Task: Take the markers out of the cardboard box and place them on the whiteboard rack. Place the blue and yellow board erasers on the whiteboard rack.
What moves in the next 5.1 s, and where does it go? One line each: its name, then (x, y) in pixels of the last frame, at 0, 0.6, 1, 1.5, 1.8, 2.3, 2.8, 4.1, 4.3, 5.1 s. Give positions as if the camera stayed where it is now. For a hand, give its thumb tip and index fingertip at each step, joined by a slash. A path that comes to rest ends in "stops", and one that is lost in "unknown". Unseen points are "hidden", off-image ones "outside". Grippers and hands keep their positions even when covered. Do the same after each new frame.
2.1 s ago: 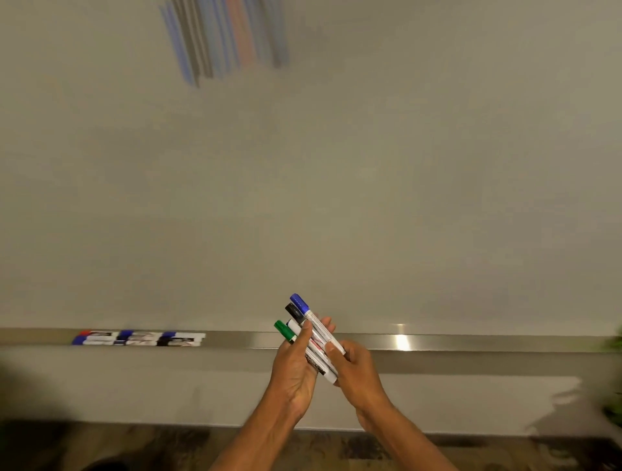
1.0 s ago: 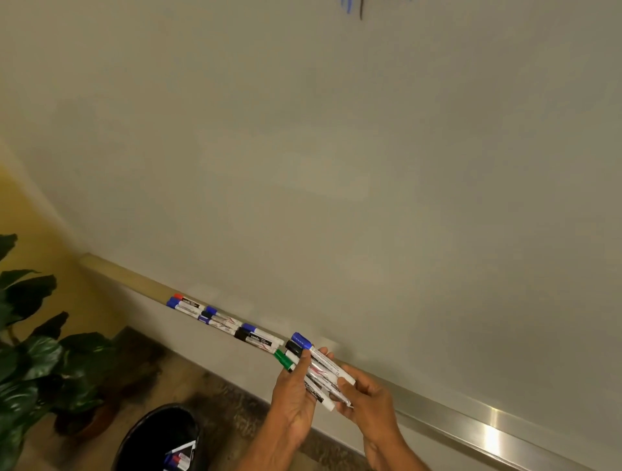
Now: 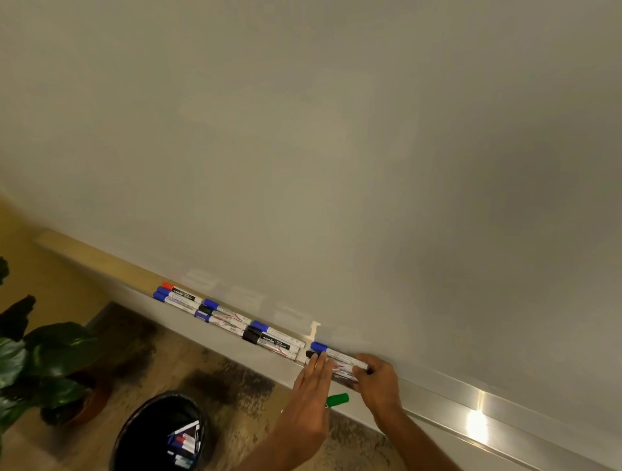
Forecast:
green-capped marker: (325, 403) (336, 393) (334, 398) (332, 394) (339, 377) (401, 389) (415, 407) (405, 418) stops
left hand: (324, 398)/(327, 349) (331, 391)/(332, 349) (327, 393)/(329, 351) (324, 392)/(330, 348) (354, 361)/(348, 342) (365, 368)/(350, 357) (391, 421)/(392, 376) outside/(416, 391) outside/(436, 410) outside
right hand: (356, 370)/(351, 359) (369, 373)/(362, 365) (368, 370)/(361, 363) (371, 368)/(362, 362) (360, 396)/(354, 394) (411, 405)/(408, 398) (421, 413)/(414, 398) (458, 456)/(460, 415) outside/(508, 435) outside

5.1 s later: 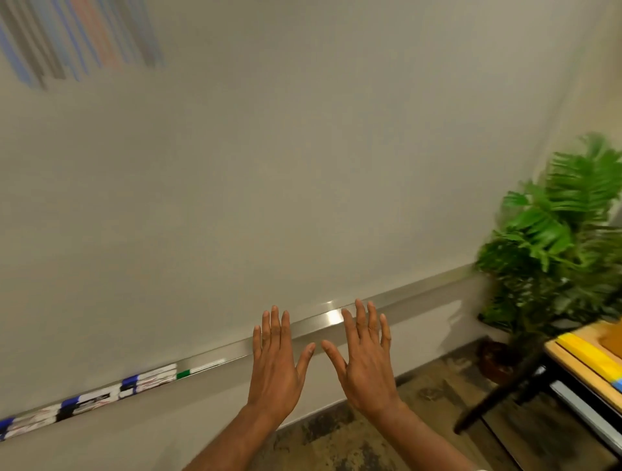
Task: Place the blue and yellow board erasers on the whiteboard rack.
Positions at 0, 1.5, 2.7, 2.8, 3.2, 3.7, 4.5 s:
blue board eraser: (619, 386) (619, 386) outside outside outside (570, 323) (384, 311)
left hand: (312, 345)/(284, 311) outside outside outside outside (580, 333)/(584, 315) (377, 313)/(372, 289)
right hand: (326, 342)/(346, 308) outside outside outside outside (608, 348)/(598, 312) (403, 319)/(389, 294)

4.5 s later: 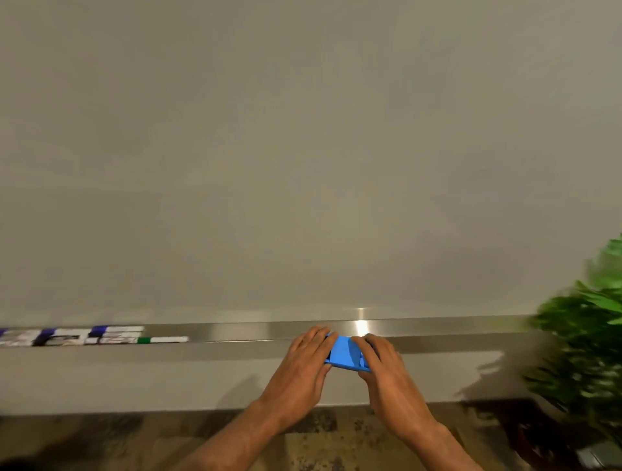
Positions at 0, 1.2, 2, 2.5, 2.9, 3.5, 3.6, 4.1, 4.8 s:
blue board eraser: (347, 353) (258, 332) (256, 333) (252, 330) stops
left hand: (328, 359)/(332, 325) (238, 345)/(245, 323) (245, 345)/(242, 325) (271, 337)/(255, 311) (315, 348)/(286, 313) (391, 372)/(362, 321) (407, 379)/(380, 325) (551, 445)/(519, 380) outside
right hand: (365, 374)/(356, 336) (274, 351)/(263, 321) (262, 350)/(264, 327) (282, 330)/(292, 312) (324, 340)/(338, 313) (401, 369)/(425, 335) (417, 376)/(444, 346) (586, 469)/(608, 448) outside

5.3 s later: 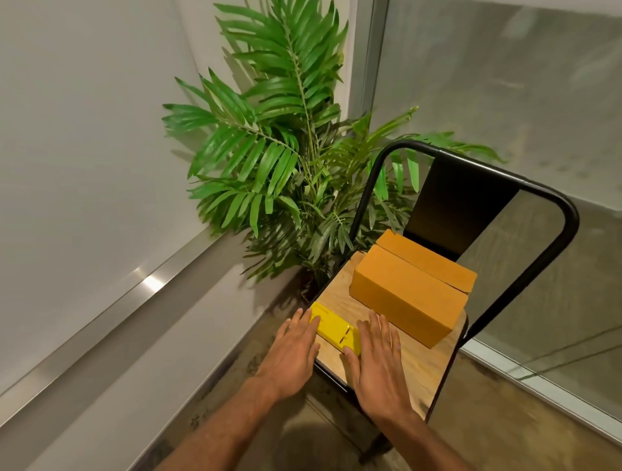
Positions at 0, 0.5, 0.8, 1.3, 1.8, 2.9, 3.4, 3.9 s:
yellow board eraser: (336, 328) (330, 328) (319, 327) (253, 326) (57, 384) outside outside outside
left hand: (319, 340)/(318, 309) (321, 337)/(323, 312) (313, 341)/(315, 323) (236, 346)/(237, 330) (14, 429)/(13, 408) outside outside outside
right hand: (347, 345)/(359, 318) (343, 348)/(347, 319) (337, 351)/(335, 320) (282, 358)/(264, 320) (90, 415)/(38, 384) outside outside outside

